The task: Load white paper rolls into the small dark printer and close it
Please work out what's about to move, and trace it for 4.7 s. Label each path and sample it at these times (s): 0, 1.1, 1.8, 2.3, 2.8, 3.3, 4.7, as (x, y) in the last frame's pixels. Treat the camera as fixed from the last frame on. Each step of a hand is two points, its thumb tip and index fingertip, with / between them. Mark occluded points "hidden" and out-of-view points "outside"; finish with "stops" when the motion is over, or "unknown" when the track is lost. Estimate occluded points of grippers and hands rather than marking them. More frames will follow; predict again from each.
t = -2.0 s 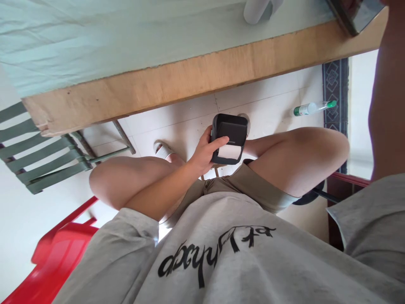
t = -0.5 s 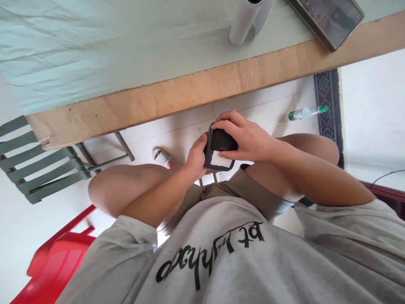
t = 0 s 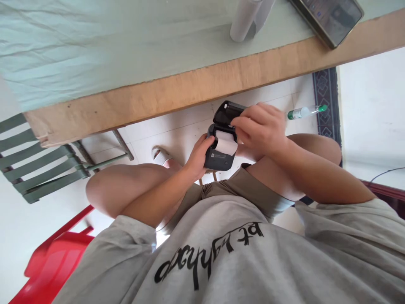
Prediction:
small dark portable printer: (221, 145) (218, 143) (215, 145) (215, 146) (213, 145) (218, 145) (223, 144)
white paper roll with narrow core: (225, 143) (222, 54) (191, 38) stops
white paper roll with wide core: (249, 19) (249, 19) (249, 19) (253, 22) (231, 124) (223, 133) hidden
left hand: (216, 134)/(215, 138) (211, 132)/(211, 138) (206, 134)/(208, 139) (208, 135)/(216, 137) (205, 135)/(206, 140) (211, 132)/(211, 137) (224, 148)/(217, 132)
right hand: (236, 121)/(230, 125) (199, 77)/(205, 59) outside/(206, 43) (253, 31)/outside (230, 137)/(221, 116) (227, 139)/(220, 126) (233, 131)/(229, 124)

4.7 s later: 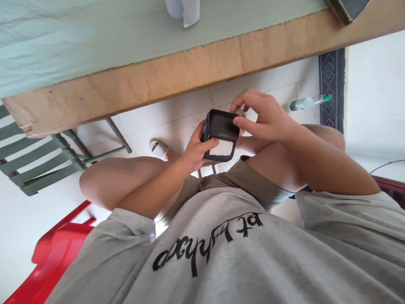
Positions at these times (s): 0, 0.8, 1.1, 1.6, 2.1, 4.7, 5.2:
white paper roll with narrow core: (182, 11) (182, 11) (182, 11) (182, 11) (182, 11) (182, 11) (204, 65)
left hand: (222, 139)/(214, 122) (214, 124)/(214, 127) (211, 125)/(212, 125) (200, 118)/(211, 126) (206, 119)/(212, 129) (214, 123)/(213, 130) (211, 125)/(209, 133)
right hand: (231, 121)/(228, 113) (219, 140)/(212, 112) (216, 140)/(209, 110) (218, 140)/(209, 109) (221, 142)/(205, 118) unknown

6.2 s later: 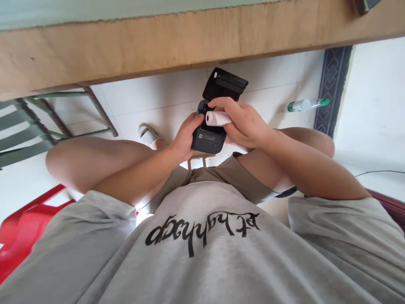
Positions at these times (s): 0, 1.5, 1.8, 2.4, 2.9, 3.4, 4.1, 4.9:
white paper roll with narrow core: (218, 118) (210, 112) (210, 118) (214, 133) hidden hidden hidden (215, 126)
left hand: (204, 107)/(205, 119) (199, 105)/(203, 118) (200, 107)/(202, 118) (215, 133)/(207, 119) (215, 130)/(209, 115) (205, 117)/(203, 115) (187, 106)/(200, 112) (208, 112)/(207, 120)
right hand: (225, 122)/(205, 106) (221, 118)/(222, 118) (218, 120)/(224, 121) (246, 89)/(260, 99) (223, 113)/(223, 94) (209, 128)/(204, 99) (213, 126)/(204, 96) (241, 90)/(227, 93)

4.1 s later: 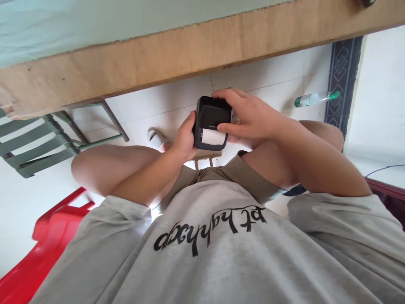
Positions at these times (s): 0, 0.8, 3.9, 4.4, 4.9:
small dark portable printer: (212, 123) (219, 128) (208, 128) (206, 129) (208, 124)
white paper roll with narrow core: hidden (222, 127) outside stops
left hand: (193, 109)/(206, 114) (213, 114)/(213, 121) (200, 115)/(200, 124) (197, 111)/(202, 121) (199, 107)/(202, 119)
right hand: (219, 127)/(209, 98) (245, 91)/(231, 94) unknown

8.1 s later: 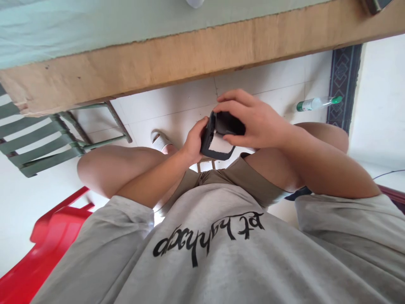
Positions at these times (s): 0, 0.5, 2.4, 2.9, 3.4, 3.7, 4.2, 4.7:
small dark portable printer: (220, 136) (220, 129) (206, 132) (208, 132) (213, 130) (217, 128) (218, 126) (219, 125)
white paper roll with narrow core: (195, 3) (195, 3) outside (235, 67) (230, 110) (219, 114) (216, 119) (220, 130)
left hand: (207, 117)/(216, 123) (210, 116)/(214, 122) (192, 122)/(202, 126) (195, 119)/(207, 125) (201, 117)/(209, 124) (209, 116)/(211, 122) (207, 112)/(212, 121) (222, 128)/(212, 121)
right hand: (225, 135)/(211, 111) (228, 117)/(224, 124) outside (218, 76)/(207, 91) (226, 119)/(211, 108) (225, 119)/(210, 102) (221, 116)/(221, 117) (235, 95)/(245, 102)

